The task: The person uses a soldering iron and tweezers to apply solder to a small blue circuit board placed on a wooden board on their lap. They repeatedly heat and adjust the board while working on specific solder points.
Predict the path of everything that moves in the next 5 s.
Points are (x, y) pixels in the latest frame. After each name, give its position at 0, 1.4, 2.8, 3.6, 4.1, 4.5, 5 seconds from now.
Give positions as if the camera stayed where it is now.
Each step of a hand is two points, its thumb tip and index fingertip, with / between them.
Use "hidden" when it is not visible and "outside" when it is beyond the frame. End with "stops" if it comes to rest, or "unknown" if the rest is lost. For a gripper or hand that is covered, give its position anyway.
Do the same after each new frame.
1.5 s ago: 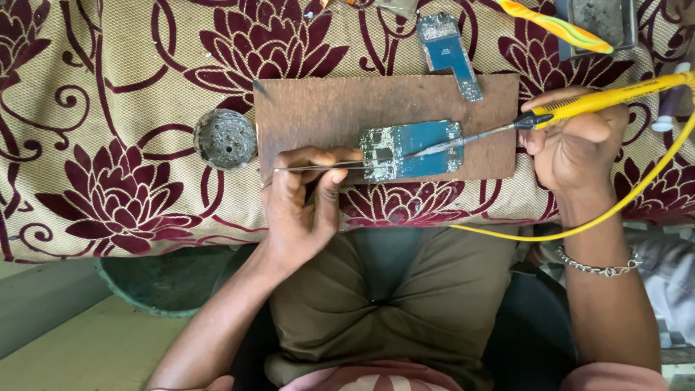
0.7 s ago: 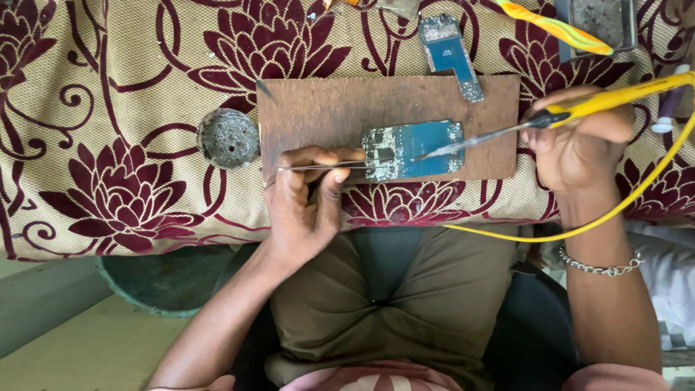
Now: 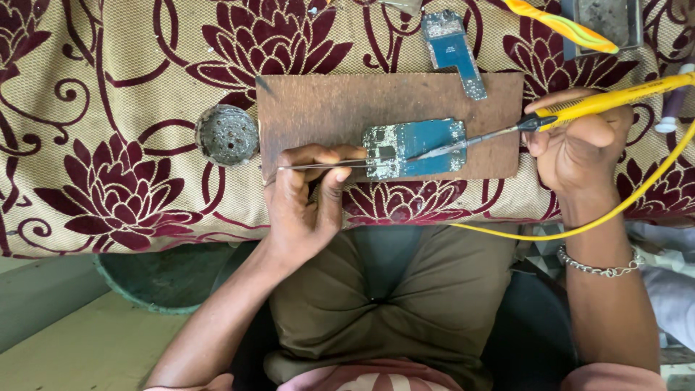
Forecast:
right hand: (604, 136)/(537, 115) (605, 128)/(542, 109) (596, 113)/(555, 103) (602, 119)/(552, 102) (585, 98)/(556, 110) (604, 123)/(550, 101) (586, 117)/(558, 92)

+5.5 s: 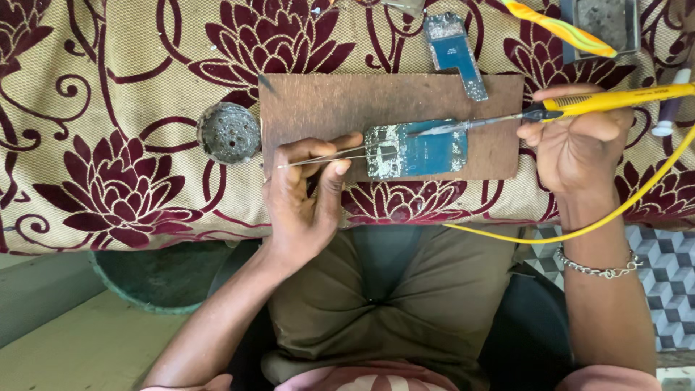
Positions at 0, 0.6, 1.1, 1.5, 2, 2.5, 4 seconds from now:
right hand: (600, 117)/(553, 106) (595, 117)/(549, 106) (585, 112)/(558, 112) (592, 115)/(554, 109) (592, 106)/(558, 117) (605, 121)/(554, 108) (602, 121)/(553, 103)

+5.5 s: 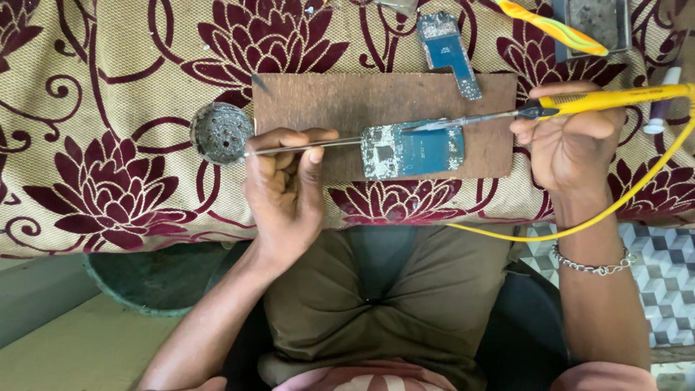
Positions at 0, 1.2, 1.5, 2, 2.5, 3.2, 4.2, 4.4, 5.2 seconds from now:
yellow soldering iron: (556, 105) (547, 109) (544, 109) (542, 109) (536, 113) (549, 107) (543, 105) (542, 105) (586, 103)
right hand: (582, 112)/(552, 117) (562, 108)/(530, 110) (558, 109)/(526, 110) (558, 109)/(525, 108) (551, 110)/(522, 109) (575, 94)/(540, 97) (565, 96)/(529, 101) (578, 97)/(538, 101) (648, 72)/(588, 106)

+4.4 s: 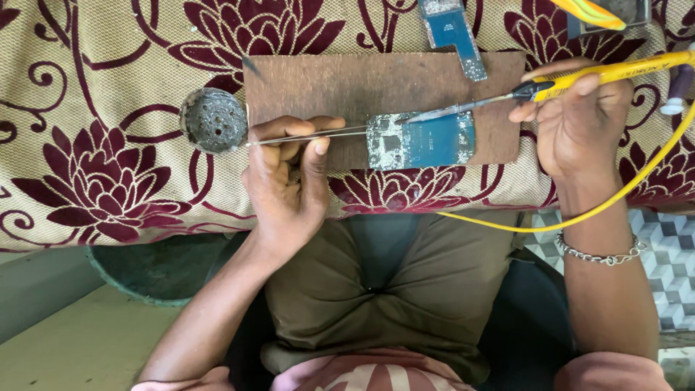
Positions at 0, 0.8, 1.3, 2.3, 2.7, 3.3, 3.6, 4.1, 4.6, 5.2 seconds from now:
yellow soldering iron: (552, 86) (598, 83) (595, 83) (596, 85) (598, 91) (604, 90) (612, 94) stops
right hand: (590, 76)/(547, 82) (666, 48)/(600, 86) (654, 49)/(592, 88) (651, 47)/(597, 86) (654, 49)/(620, 63) (675, 57)/(633, 63) (680, 63)/(633, 71) (685, 59)/(653, 54) (674, 57)/(640, 62) (686, 51)/(632, 73)

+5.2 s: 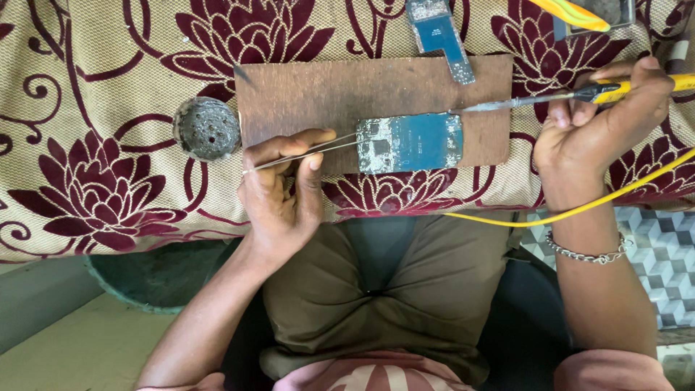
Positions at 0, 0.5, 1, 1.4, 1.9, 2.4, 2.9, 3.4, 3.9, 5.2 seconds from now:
right hand: (673, 50)/(621, 72) (664, 56)/(616, 74) (664, 49)/(621, 65) (667, 47)/(607, 78) (666, 48)/(619, 66) (665, 46)/(613, 72) (678, 45)/(602, 81) (676, 51)/(599, 81) (688, 55)/(616, 72) (675, 52)/(599, 89)

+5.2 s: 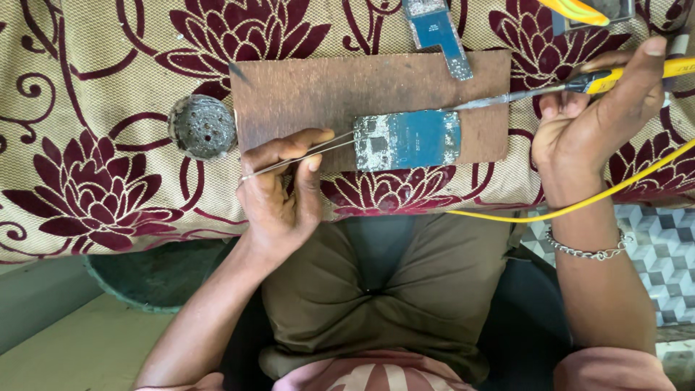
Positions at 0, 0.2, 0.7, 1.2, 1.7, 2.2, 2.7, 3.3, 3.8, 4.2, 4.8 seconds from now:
right hand: (675, 46)/(598, 85) (681, 42)/(600, 80) (683, 48)/(611, 70) (682, 45)/(612, 77) (678, 47)/(609, 81) (678, 49)/(615, 78) (673, 49)/(616, 72) (676, 51)/(622, 68) (677, 49)/(616, 72) (688, 46)/(625, 66) (674, 46)/(616, 76)

